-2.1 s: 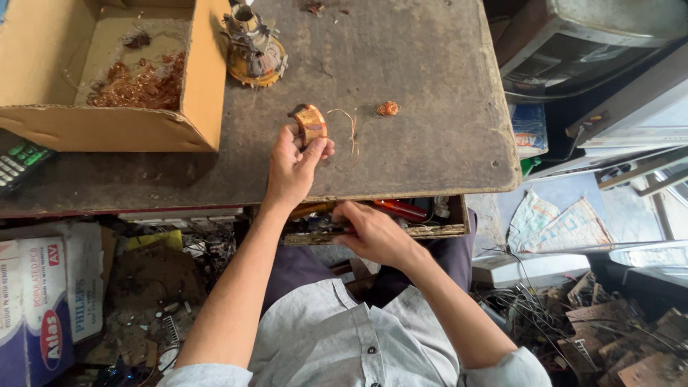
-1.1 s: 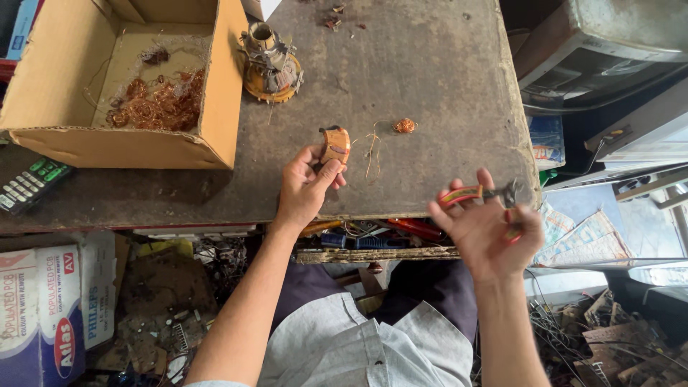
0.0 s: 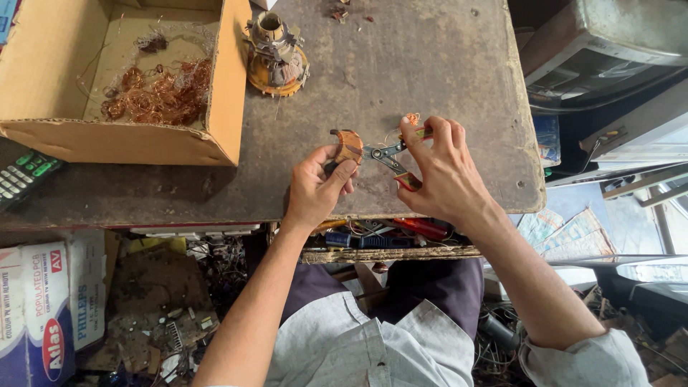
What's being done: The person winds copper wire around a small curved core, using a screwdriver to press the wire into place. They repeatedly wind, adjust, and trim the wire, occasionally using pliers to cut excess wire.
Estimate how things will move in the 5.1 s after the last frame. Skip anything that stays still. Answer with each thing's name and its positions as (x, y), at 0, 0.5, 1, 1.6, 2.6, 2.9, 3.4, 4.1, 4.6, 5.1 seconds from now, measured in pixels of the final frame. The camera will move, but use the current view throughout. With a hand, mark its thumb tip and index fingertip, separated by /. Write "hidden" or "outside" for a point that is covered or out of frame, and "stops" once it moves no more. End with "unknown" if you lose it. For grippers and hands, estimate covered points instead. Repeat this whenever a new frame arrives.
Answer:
curved core wound with copper wire: (347, 147) (347, 149) (344, 151) (334, 151) (335, 155) (347, 161) (332, 146) (342, 142) stops
red and yellow handled pliers: (396, 159) (393, 163) (387, 170) (470, 138) stops
long red-handled screwdriver: (406, 224) (406, 224) (406, 224) (406, 224) (406, 224) (400, 245) (481, 276) (420, 240) (418, 237) (414, 241)
worn wooden tool drawer: (378, 241) (378, 241) (378, 241) (378, 241) (381, 249) (386, 261) (392, 257) stops
left hand: (353, 163)/(355, 154) (345, 158)/(352, 155) (343, 157)/(351, 155) (322, 148)/(337, 151) (340, 161)/(332, 141) (357, 182)/(339, 147) (355, 161)/(335, 151) (354, 158)/(344, 156) stops
right hand: (402, 187)/(404, 123) (400, 189)/(398, 127) (394, 194)/(401, 153) (461, 167)/(488, 122) (373, 277)/(380, 257) (408, 266)/(413, 255) (506, 299)/(505, 274) (446, 284)/(442, 249) (438, 281)/(436, 247) (439, 282)/(437, 249)

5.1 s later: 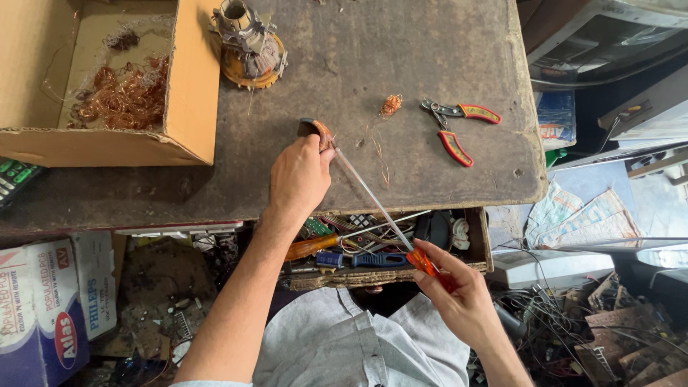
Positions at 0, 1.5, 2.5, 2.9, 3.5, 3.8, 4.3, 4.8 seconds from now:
curved core wound with copper wire: (318, 132) (320, 131) (321, 134) (335, 141) (325, 138) (328, 138) stops
long red-handled screwdriver: (398, 233) (407, 222) (376, 235) (406, 203) (414, 237) (413, 233) (406, 233) (411, 229)
left hand: (333, 153)/(318, 150) (337, 152)/(321, 151) (337, 150)/(320, 152) (337, 148)/(332, 155) (314, 120)/(317, 144) (309, 115)/(310, 143) (309, 113)/(310, 144) (311, 112)/(317, 140)
right hand: (419, 277)/(419, 242) (440, 256)/(421, 229) (386, 278)/(385, 246) (418, 261)/(424, 225) (439, 290)/(446, 259) (436, 288)/(442, 246) (432, 288)/(435, 244) (439, 284)/(440, 234)

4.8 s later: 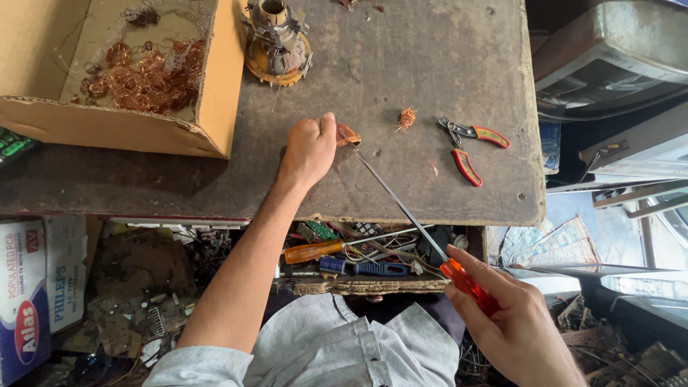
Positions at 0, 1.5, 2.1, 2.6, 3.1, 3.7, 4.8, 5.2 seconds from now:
curved core wound with copper wire: (345, 135) (357, 143) (360, 144) (374, 158) (371, 148) (366, 144) (378, 153) (373, 150)
long red-handled screwdriver: (427, 238) (442, 243) (450, 241) (466, 193) (455, 252) (440, 248) (515, 187) (445, 255)
left hand: (330, 112)/(330, 140) (342, 119)/(339, 149) (343, 120)/(339, 153) (358, 133)/(354, 169) (361, 131)/(359, 158) (369, 155)/(370, 153) (388, 170)/(384, 169) (377, 164)/(375, 154)
right hand: (451, 293)/(453, 245) (470, 298)/(475, 263) (486, 296)/(483, 263) (475, 253)/(486, 222) (483, 310)/(487, 268) (459, 301)/(460, 265) (495, 239)/(503, 204) (462, 307)/(458, 270)

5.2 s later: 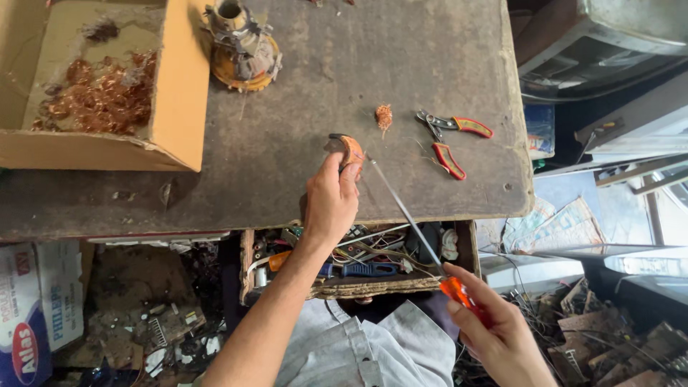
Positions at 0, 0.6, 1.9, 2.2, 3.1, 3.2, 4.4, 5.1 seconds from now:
curved core wound with copper wire: (349, 151) (348, 152) (323, 145) (329, 146) (323, 148) (325, 148) (328, 143) (317, 139)
long red-handled screwdriver: (430, 253) (421, 256) (381, 262) (368, 249) stops
left hand: (354, 165)/(352, 154) (353, 166)/(352, 158) (310, 141)/(319, 150) (315, 142)/(321, 153) (312, 141)/(318, 139) (316, 140)/(321, 136) (320, 148)/(306, 142) (307, 121)/(299, 141)
right hand: (448, 305)/(444, 267) (440, 309)/(435, 271) (406, 281)/(402, 254) (366, 192)/(365, 159) (331, 151)/(332, 138) (330, 152)/(332, 138) (339, 150)/(336, 132) (334, 156)/(331, 140)

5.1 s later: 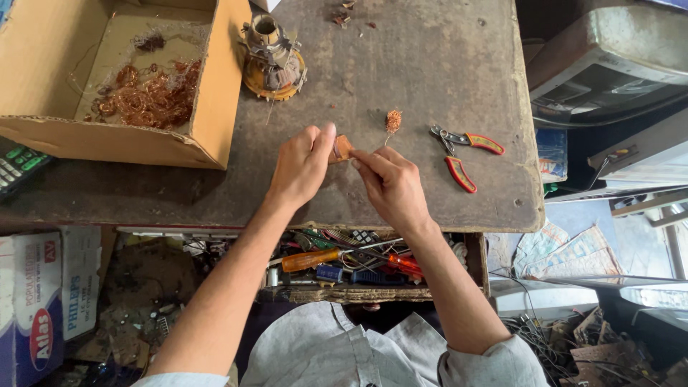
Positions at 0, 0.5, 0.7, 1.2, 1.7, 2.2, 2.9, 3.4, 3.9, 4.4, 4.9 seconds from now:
curved core wound with copper wire: (340, 149) (340, 145) (340, 144) (339, 150) (344, 152) (335, 131) (304, 139) (307, 120) (325, 127) (338, 123) (355, 160)
left hand: (332, 132)/(323, 151) (331, 120)/(322, 140) (330, 120)/(322, 139) (333, 123)/(325, 142) (341, 126)/(326, 154) (335, 98)/(325, 128) (291, 107)/(293, 133) (283, 79)/(281, 113) (300, 91)/(306, 131) (317, 86)/(312, 120) (348, 118)/(324, 154)
right hand: (356, 166)/(354, 151) (342, 164)/(343, 157) (344, 161)/(345, 156) (361, 140)/(365, 137) (379, 148)/(381, 145) (401, 149)/(402, 147) (412, 162)/(412, 160) (373, 199)/(419, 126) (327, 153)/(335, 136) (343, 150)/(345, 144) (387, 116)/(389, 114)

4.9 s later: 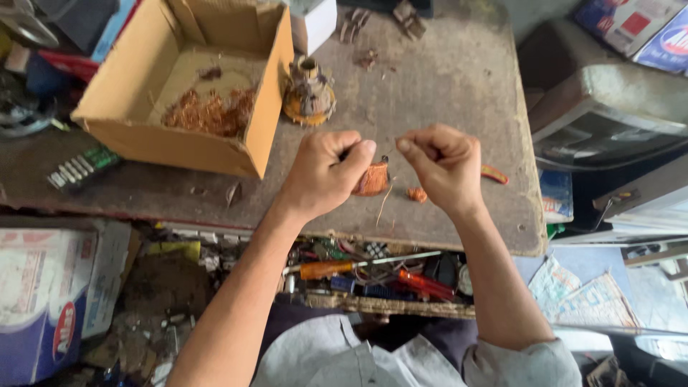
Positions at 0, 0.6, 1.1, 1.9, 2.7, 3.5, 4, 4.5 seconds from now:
curved core wound with copper wire: (372, 178) (342, 102) (341, 212) (267, 70) (341, 101) (376, 131) (370, 145) (337, 89)
left hand: (368, 145)/(346, 173) (341, 68)/(343, 102) (346, 173)/(320, 196) (250, 46)/(254, 85) (323, 58)/(310, 105) (358, 104)/(351, 137) (356, 112)/(346, 144) (328, 64)/(323, 100)
right hand: (400, 146)/(401, 144) (409, 178)/(399, 175) (427, 117)/(432, 119) (401, 164)/(398, 170) (423, 125)/(444, 77) (382, 168)/(382, 162) (394, 162)/(389, 167) (404, 173)/(400, 174)

